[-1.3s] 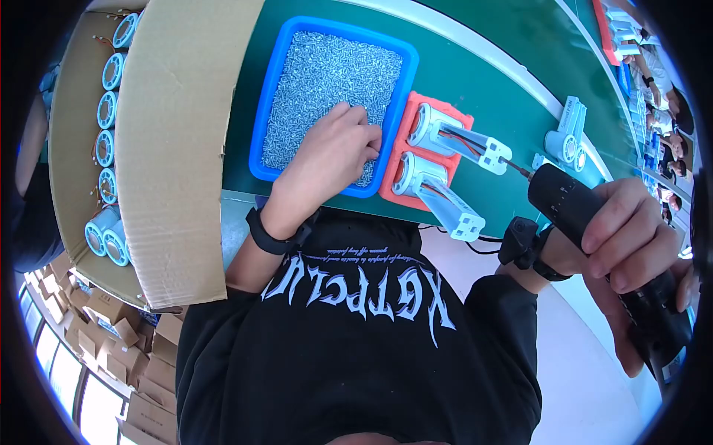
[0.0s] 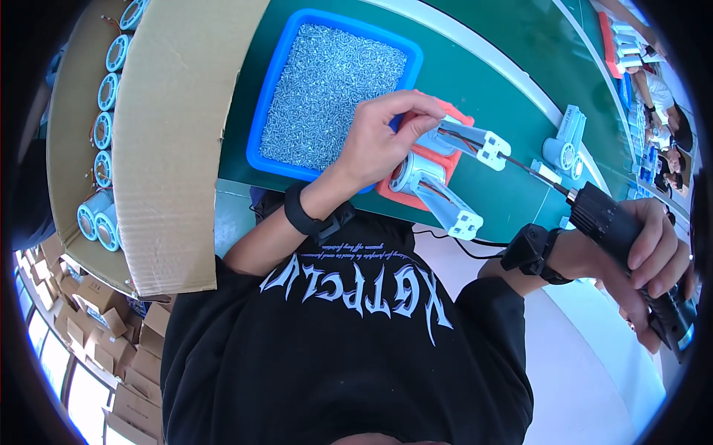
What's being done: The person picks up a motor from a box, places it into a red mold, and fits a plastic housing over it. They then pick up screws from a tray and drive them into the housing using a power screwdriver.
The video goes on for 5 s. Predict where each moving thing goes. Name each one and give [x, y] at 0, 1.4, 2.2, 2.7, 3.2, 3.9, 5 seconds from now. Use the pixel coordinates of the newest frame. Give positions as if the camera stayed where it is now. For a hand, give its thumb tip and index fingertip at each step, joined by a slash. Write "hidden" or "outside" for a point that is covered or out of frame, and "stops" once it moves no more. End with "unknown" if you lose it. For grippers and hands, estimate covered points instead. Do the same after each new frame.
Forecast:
black power screwdriver: [629, 256] [604, 262] [629, 264] [574, 156] [505, 154] [646, 156] [644, 171]
pair of light blue fan assemblies: [446, 167] [446, 167] [446, 167] [454, 171] [493, 8] outside outside
left hand: [437, 127]/[440, 116] [433, 152]/[460, 128] [434, 154]/[456, 128] [412, 195]/[448, 166] [491, 69]/[478, 5] outside [457, 91]/[472, 50]
right hand: [642, 359]/[677, 297] [617, 372]/[665, 301] [629, 373]/[682, 302] [542, 131]/[553, 118] [464, 135]/[477, 120] [621, 156]/[629, 122] [627, 122]/[616, 95]

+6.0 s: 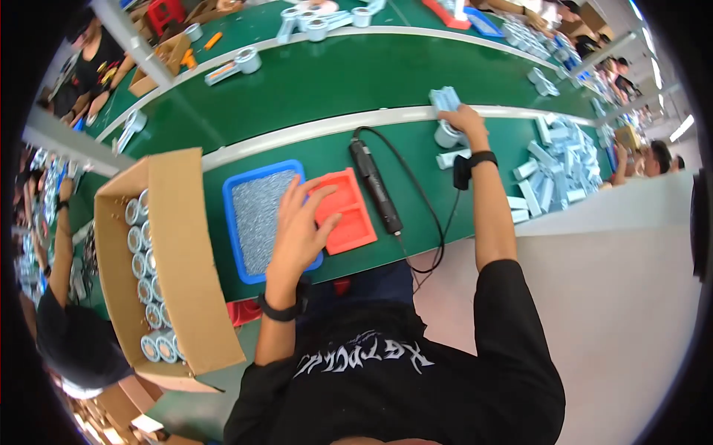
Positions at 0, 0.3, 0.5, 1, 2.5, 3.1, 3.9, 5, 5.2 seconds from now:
light blue fan assembly: [444, 120] [415, 107] [354, 183] [330, 214] [333, 189] [323, 191] [332, 191] stops
light blue fan assembly: [457, 115] [446, 100] [386, 157] [370, 224] [339, 237] [343, 229] stops
light blue plastic housing: hidden hidden hidden hidden hidden hidden [528, 172] [469, 147] [510, 147]
left hand: [336, 217]/[332, 189] [380, 233]/[347, 180] [391, 243]/[334, 171] [342, 230]/[329, 194] [322, 203]/[330, 182] [326, 212]/[322, 188] [335, 210]/[329, 183] [328, 206]/[317, 176] [306, 217]/[296, 192]
right hand: [441, 116]/[466, 112] [418, 119]/[441, 98] [345, 206]/[383, 151] [360, 222]/[359, 200] [344, 247]/[338, 209] [376, 233]/[364, 206] [526, 156]/[550, 160] [475, 142]/[478, 118] [501, 155]/[509, 138]

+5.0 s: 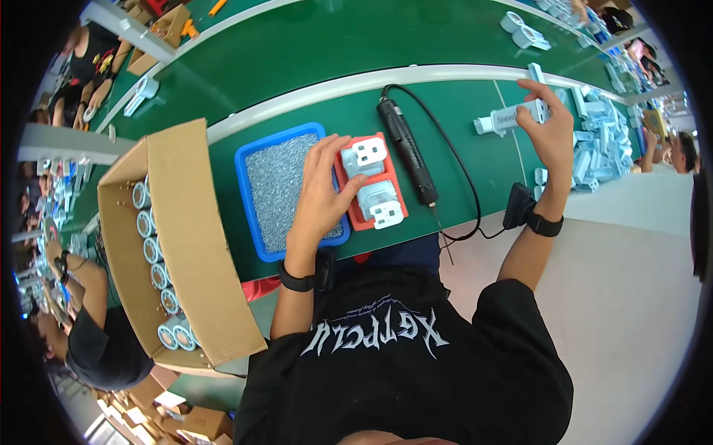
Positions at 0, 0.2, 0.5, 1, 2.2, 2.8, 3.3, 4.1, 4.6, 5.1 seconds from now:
black power screwdriver: [408, 151] [408, 151] [408, 151] [599, 173] [539, 193] [452, 228] [426, 229] [421, 212] [504, 188] [496, 186]
light blue plastic housing: [518, 116] [554, 119] [517, 143] stops
left hand: [360, 176]/[348, 142] [336, 189]/[324, 160] [320, 210]/[317, 203] [324, 208]/[320, 204] [384, 215]/[382, 207] [342, 213]/[340, 208] [328, 214]/[329, 208] [384, 205]/[381, 194] [379, 208]/[381, 199] [375, 208]/[381, 197]
right hand: [524, 111]/[526, 84] [544, 126]/[553, 108] [435, 152]/[442, 125] [650, 184]/[656, 145] [653, 252]/[644, 162] [592, 315]/[558, 238] [571, 334]/[505, 229] [577, 300]/[503, 195] [643, 254]/[626, 142] [643, 248]/[620, 138]

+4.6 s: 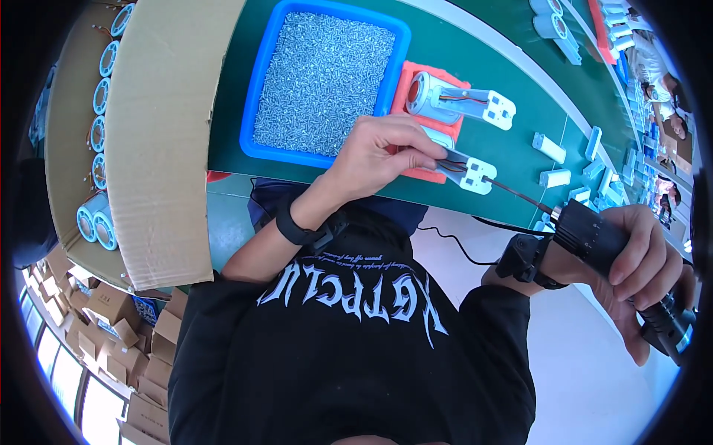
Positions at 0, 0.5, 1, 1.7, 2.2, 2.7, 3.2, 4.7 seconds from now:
black power screwdriver: [621, 270] [620, 265] [597, 272] [596, 261] [618, 258] [617, 259] [595, 271] [664, 262]
left hand: [426, 158]/[439, 151] [422, 155]/[441, 150] [357, 136]/[365, 126] [399, 133]/[403, 130] [419, 142]/[430, 134] [418, 155]/[432, 148] [351, 140]/[357, 132] [457, 108]/[467, 101]
right hand: [633, 365]/[680, 307] [637, 361]/[681, 303] [594, 388]/[636, 333] [600, 380]/[659, 316] [625, 361]/[673, 295] [625, 371]/[676, 308] [596, 377]/[629, 324] unknown

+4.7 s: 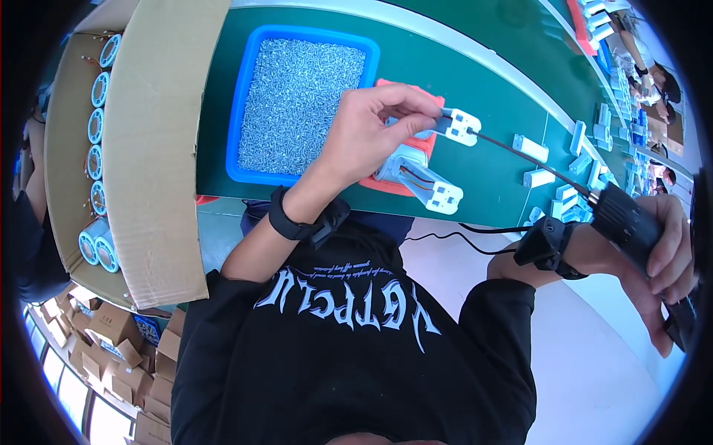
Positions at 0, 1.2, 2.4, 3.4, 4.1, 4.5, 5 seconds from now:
black power screwdriver: [648, 250] [598, 208] [631, 195] [603, 190] [599, 169] [623, 208] [614, 212]
left hand: [423, 120]/[431, 112] [333, 143]/[340, 133] [412, 123]/[420, 114] [334, 141]/[336, 136] [409, 118]/[412, 107] [404, 124]/[417, 116] [413, 136]/[425, 119]

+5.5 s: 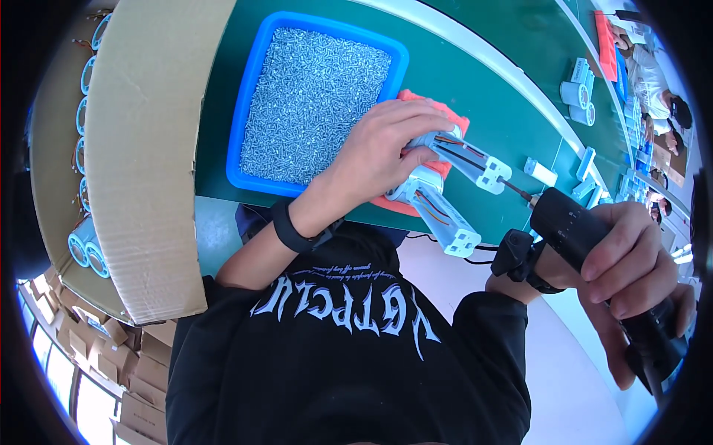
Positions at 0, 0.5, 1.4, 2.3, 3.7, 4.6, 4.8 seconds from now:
black power screwdriver: [607, 273] [597, 295] [478, 151] [480, 136] [509, 150] stops
light blue fan assembly: [462, 156] [462, 156] [444, 125] outside hidden hidden hidden
light blue fan assembly: [435, 211] [435, 211] [414, 122] outside hidden hidden hidden
red mold: [426, 161] [426, 161] [426, 161] [426, 161] [426, 161] [411, 128] [424, 113]
light blue plastic housing: [542, 192] [542, 192] [542, 192] [542, 192] [547, 191] [543, 221] [543, 221]
left hand: [431, 155]/[449, 129] [428, 159]/[446, 137] [419, 150]/[422, 111] outside [529, 144]/[551, 135] [121, 370]/[80, 338] [60, 261]/[45, 233]
right hand: [604, 393]/[665, 338] [587, 404]/[649, 356] [435, 131]/[452, 118] [425, 154]/[433, 131] [526, 174]/[547, 179] [410, 115]/[406, 80] [423, 97]/[420, 57]

